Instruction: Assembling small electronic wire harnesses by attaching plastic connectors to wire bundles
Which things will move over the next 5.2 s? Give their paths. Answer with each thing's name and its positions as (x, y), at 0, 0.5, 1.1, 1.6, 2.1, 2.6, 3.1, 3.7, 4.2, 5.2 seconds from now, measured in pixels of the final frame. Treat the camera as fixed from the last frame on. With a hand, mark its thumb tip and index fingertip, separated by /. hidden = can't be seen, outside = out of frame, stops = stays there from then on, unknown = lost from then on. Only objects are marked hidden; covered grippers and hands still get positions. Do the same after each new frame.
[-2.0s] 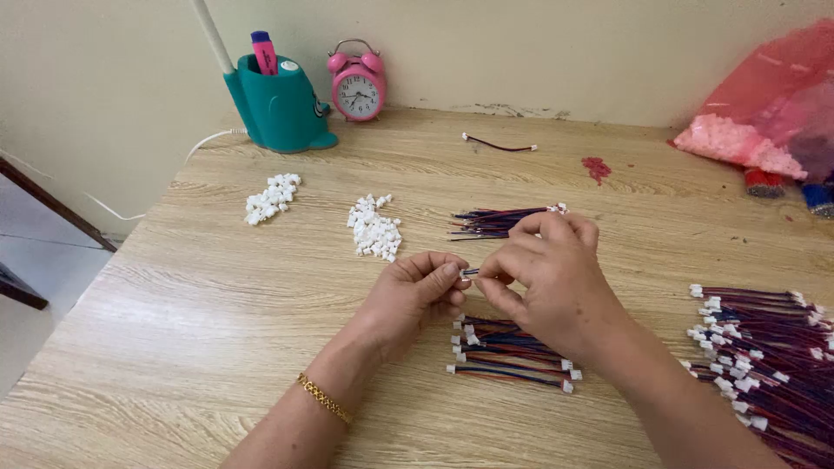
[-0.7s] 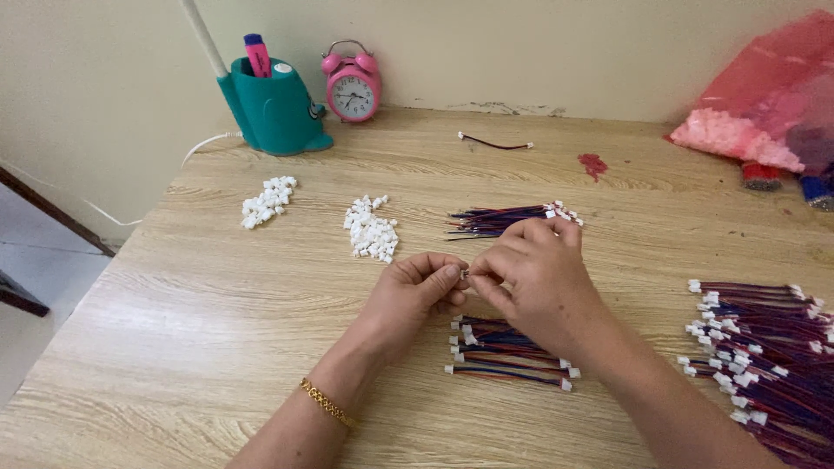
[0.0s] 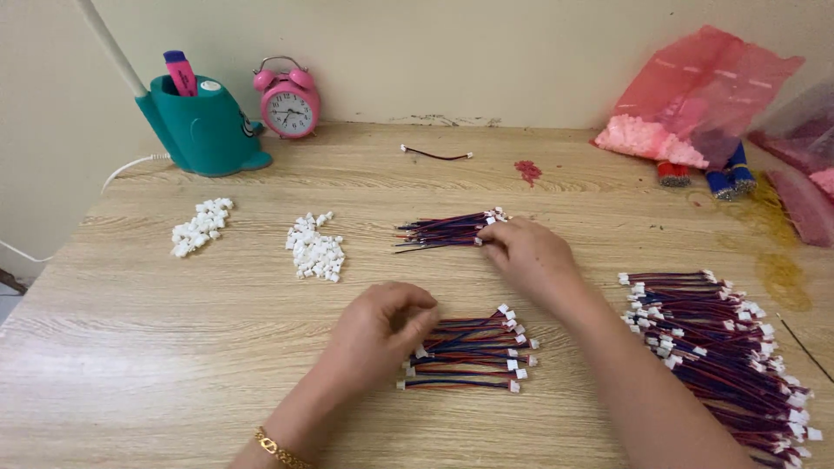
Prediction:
red and blue wire harness with white plugs: (440, 244) (436, 248) (449, 254) (394, 292) (388, 305) (431, 265) (420, 288) (423, 281) (417, 283) (425, 284)
left hand: (437, 314)/(434, 311) (432, 317)/(437, 314) (394, 282)/(394, 255) (413, 287)/(411, 257) (418, 291)/(424, 292) (386, 284)/(392, 291) (408, 286)/(414, 291) (404, 282)/(406, 286) (396, 281)/(404, 283) (342, 237)/(332, 229)
right hand: (484, 246)/(479, 236) (474, 250)/(472, 240) (481, 231)/(478, 220) (434, 287)/(429, 270) (423, 293)/(425, 287) (477, 251)/(475, 240) (425, 284)/(424, 292) (433, 279)/(435, 286) (425, 284)/(414, 284) (433, 284)/(430, 289)

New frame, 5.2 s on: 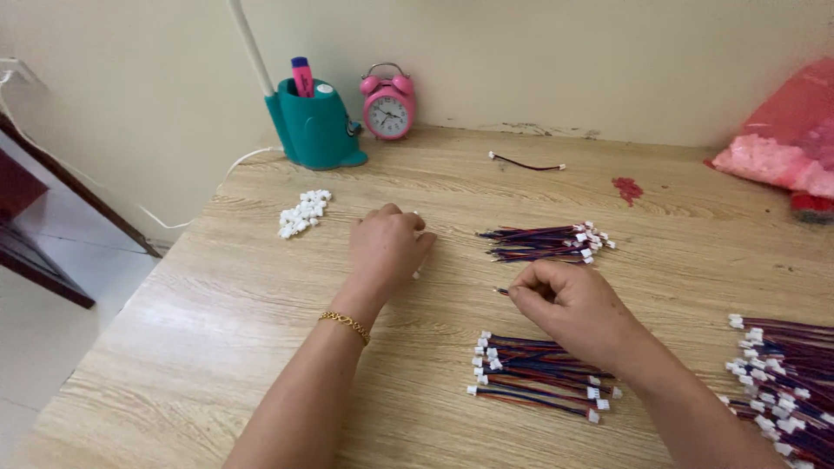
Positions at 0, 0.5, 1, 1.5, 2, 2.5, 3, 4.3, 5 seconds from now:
left hand: (428, 235)/(419, 226) (467, 275)/(466, 265) (492, 303)/(494, 301) (474, 289)/(475, 281) (471, 294)/(475, 278) (476, 298)/(475, 280) (480, 301)/(480, 284) (489, 298)/(489, 288) (475, 289)/(474, 277)
right hand: (519, 294)/(514, 298) (515, 289)/(513, 297) (506, 297)/(504, 305) (510, 293)/(507, 302) (502, 296)/(499, 299) (503, 300)/(504, 301) (501, 300)/(504, 305) (504, 302)/(507, 310) (499, 296)/(495, 296)

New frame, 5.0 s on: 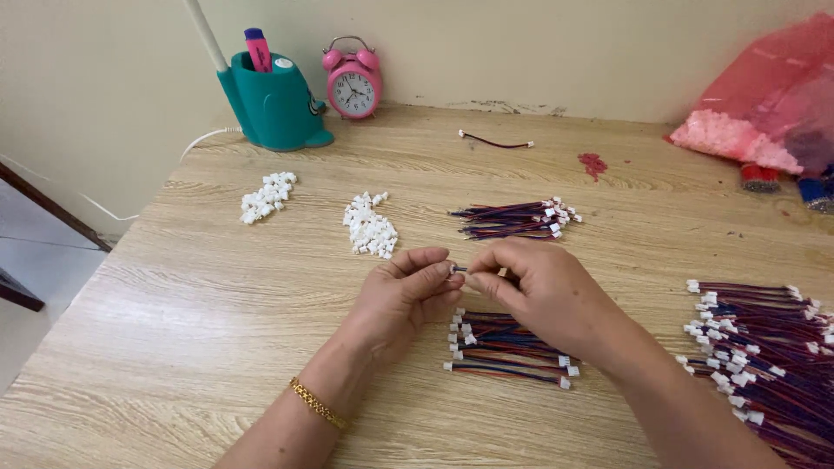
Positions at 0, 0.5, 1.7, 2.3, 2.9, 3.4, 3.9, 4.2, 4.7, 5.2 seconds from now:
red and blue wire harness with white plugs: (470, 271) (490, 275) (476, 275) (470, 275) (469, 276) (510, 297) (504, 308) stops
red and blue wire harness with white plugs: hidden hidden hidden hidden hidden hidden hidden (504, 209) (511, 210) (472, 298)
left hand: (448, 269)/(446, 258) (447, 269)/(446, 257) (445, 273)/(445, 257) (448, 272)/(446, 258) (453, 278)/(445, 255) (467, 287)/(472, 278) (465, 296)/(475, 284) (464, 296)/(474, 285) (458, 292)/(467, 271) (488, 298)/(492, 284)
right hand: (471, 274)/(467, 275) (472, 277)/(470, 280) (475, 277)/(477, 285) (469, 275)/(471, 281) (475, 279)/(471, 277) (544, 223)/(535, 220) (539, 201)/(533, 198) (540, 213)/(539, 213) (557, 216)/(557, 213) (516, 305)/(505, 289)

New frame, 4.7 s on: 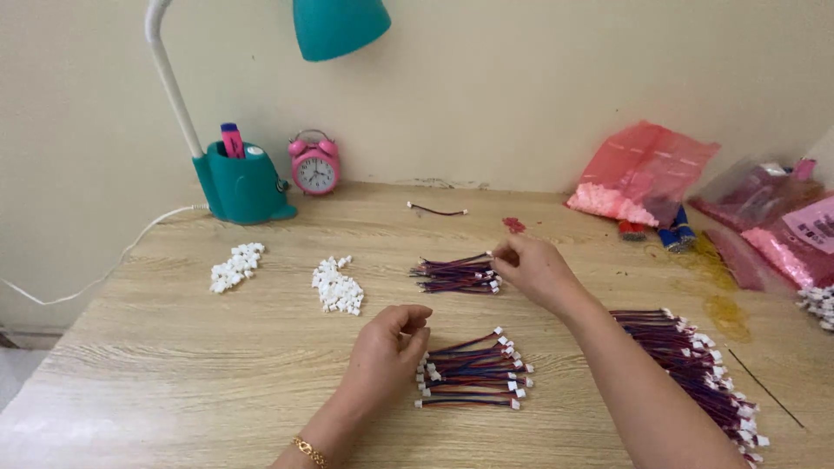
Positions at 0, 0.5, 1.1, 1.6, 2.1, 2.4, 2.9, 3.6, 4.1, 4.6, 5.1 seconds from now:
red and blue wire harness with white plugs: (459, 262) (437, 332) (444, 309) (430, 315) (422, 309) (423, 308) (424, 314) stops
small white plastic connector: hidden hidden hidden hidden hidden hidden hidden hidden (365, 316) (384, 316) (405, 315)
left hand: (423, 332)/(429, 314) (450, 330)/(451, 319) (415, 321)/(421, 319) (409, 321)/(412, 320) (412, 312)/(413, 310) (411, 308)/(414, 310) (411, 315)/(414, 315) (332, 302)/(346, 298) (355, 316)/(364, 309) (371, 326)/(367, 322) (400, 307)/(407, 303)
right hand: (495, 264)/(494, 262) (471, 334)/(462, 321) (471, 309)/(465, 297) (440, 303)/(430, 299) (434, 310)/(430, 314) (434, 310)/(429, 313) (428, 312)/(419, 313) (434, 316)/(433, 317) stops

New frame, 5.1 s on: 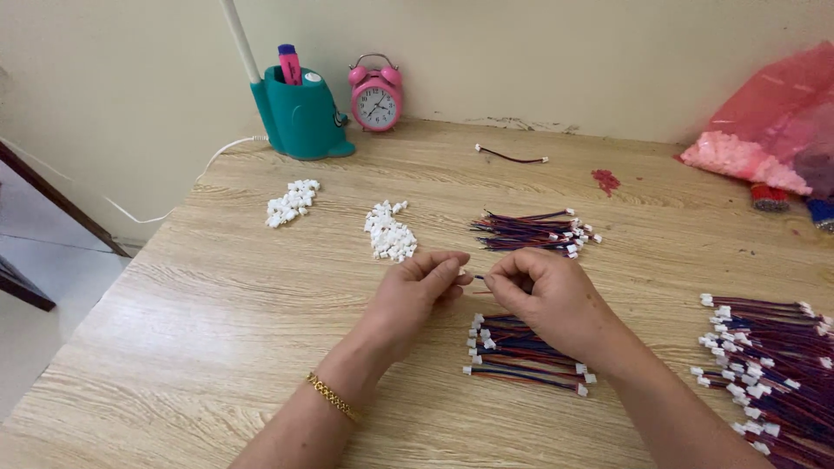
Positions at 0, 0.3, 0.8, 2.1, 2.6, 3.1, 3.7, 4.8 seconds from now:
small white plastic connector: (463, 271) (465, 270) (469, 272) (474, 276) (478, 280) (472, 274) stops
left hand: (457, 261)/(465, 257) (458, 261)/(469, 262) (460, 265)/(470, 263) (468, 269)/(475, 266) (474, 273)/(480, 270) (464, 266)/(473, 266) stops

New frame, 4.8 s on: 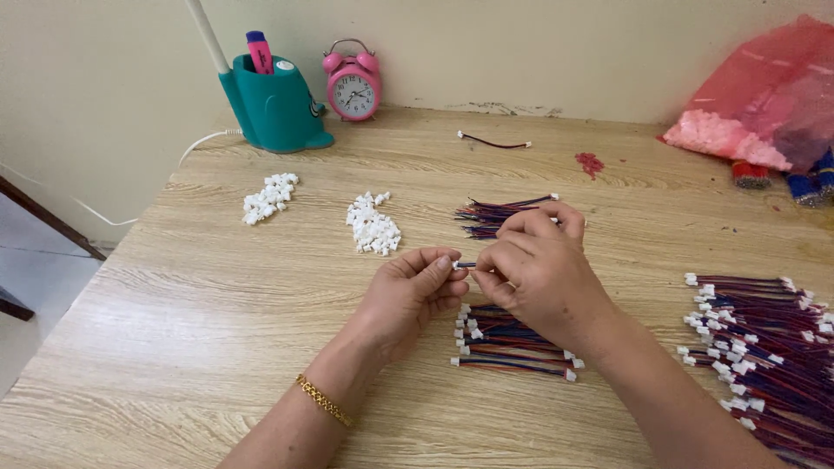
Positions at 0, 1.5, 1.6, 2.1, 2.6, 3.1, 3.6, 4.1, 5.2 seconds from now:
red and blue wire harness with white plugs: (474, 266) (473, 268) (473, 268) (522, 301) (522, 301) (522, 301) (522, 301) (522, 301) hidden
red and blue wire harness with white plugs: hidden hidden hidden hidden hidden hidden (513, 241) (514, 242) (455, 295)
left hand: (447, 258)/(458, 257) (451, 260)/(460, 259) (451, 261)/(459, 258) (477, 293)/(479, 281) (507, 341)/(509, 316) (503, 328)/(504, 306) (501, 323)/(502, 302) (499, 323)/(498, 304) (477, 295)/(477, 284)
right hand: (479, 260)/(487, 271) (470, 265)/(484, 268) (471, 267)/(485, 271) (568, 234)/(560, 227) (567, 236)/(554, 238) (549, 228)/(546, 227) (569, 235)/(561, 235) (556, 254)/(554, 244) (512, 279)/(515, 279)

